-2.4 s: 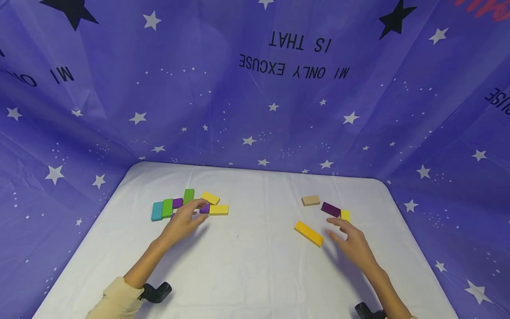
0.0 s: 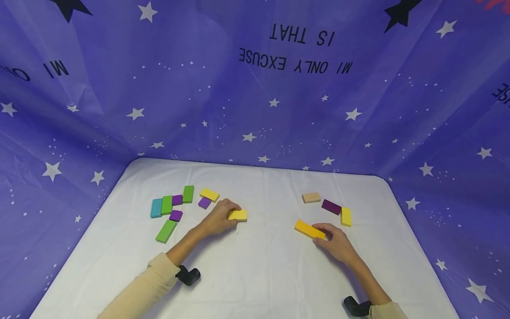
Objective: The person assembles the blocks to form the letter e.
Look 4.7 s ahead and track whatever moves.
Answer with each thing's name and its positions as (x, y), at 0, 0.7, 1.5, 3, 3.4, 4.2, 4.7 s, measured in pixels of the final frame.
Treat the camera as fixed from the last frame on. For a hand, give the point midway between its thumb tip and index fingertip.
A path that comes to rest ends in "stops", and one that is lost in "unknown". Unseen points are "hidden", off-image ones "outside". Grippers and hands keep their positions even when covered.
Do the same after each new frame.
yellow rectangular block: (237, 215) (250, 224) (251, 226) (250, 226) (251, 225) stops
long orange block: (309, 230) (310, 233) (298, 231) (275, 227) stops
left hand: (236, 217) (249, 227) (250, 228) (251, 228) (250, 225) (250, 235) (250, 237)
right hand: (313, 234) (314, 234) (300, 232) (276, 228) (276, 228) (275, 228) (279, 224)

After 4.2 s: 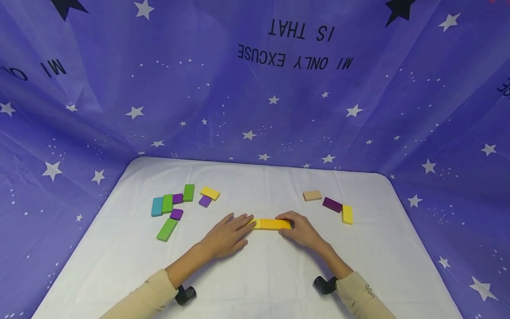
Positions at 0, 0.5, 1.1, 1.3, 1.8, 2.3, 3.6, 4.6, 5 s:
dark purple rectangular block: (332, 205) (332, 205) (332, 205) (333, 204) (333, 204) (331, 204) (291, 207) (287, 210) (287, 210)
right hand: (276, 226) (279, 223) (321, 208) (333, 205) (337, 206) (336, 206) (292, 210) (288, 214) (289, 214)

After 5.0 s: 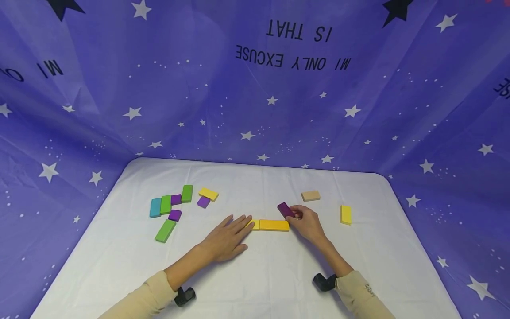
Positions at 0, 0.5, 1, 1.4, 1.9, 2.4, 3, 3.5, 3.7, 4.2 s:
beige wooden block: (311, 195) (311, 195) (311, 195) (311, 195) (312, 197) (311, 195) (294, 192) (276, 193) (274, 195) (270, 199)
right hand: (287, 215) (288, 215) (294, 209) (306, 201) (313, 193) (315, 195) (298, 194) (279, 195) (276, 196) (272, 201)

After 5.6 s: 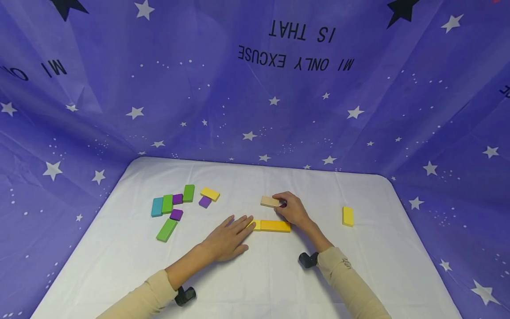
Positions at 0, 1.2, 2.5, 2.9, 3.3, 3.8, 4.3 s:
yellow rectangular block: (347, 216) (347, 216) (348, 216) (344, 214) (328, 203) (303, 193) (274, 190)
right hand: (273, 203) (342, 205) (349, 222) (347, 219) (332, 208) (306, 198) (278, 194)

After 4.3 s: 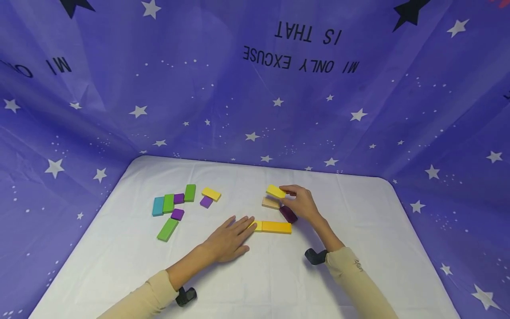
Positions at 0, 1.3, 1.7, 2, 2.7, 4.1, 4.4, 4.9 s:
yellow rectangular block: (276, 191) (252, 198) stops
right hand: (280, 195) (255, 199) (256, 200) (256, 201) (256, 200) (286, 214) (284, 218) (283, 219)

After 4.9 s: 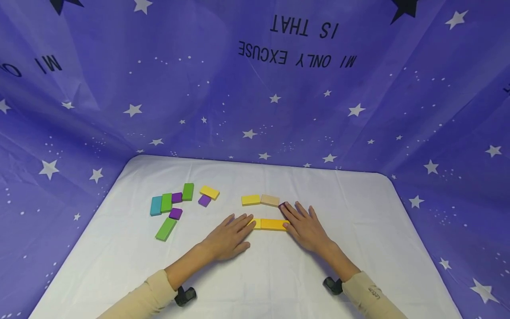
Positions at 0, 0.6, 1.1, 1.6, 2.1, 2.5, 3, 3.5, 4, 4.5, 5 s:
green rectangular block: (166, 229) (166, 229) (166, 229) (166, 229) (165, 229) (170, 221) (209, 209) (228, 205) (232, 206) stops
left hand: (251, 235) (228, 207) (192, 205) (166, 221) (162, 230) (168, 223) (207, 211) (226, 207) (230, 208) stops

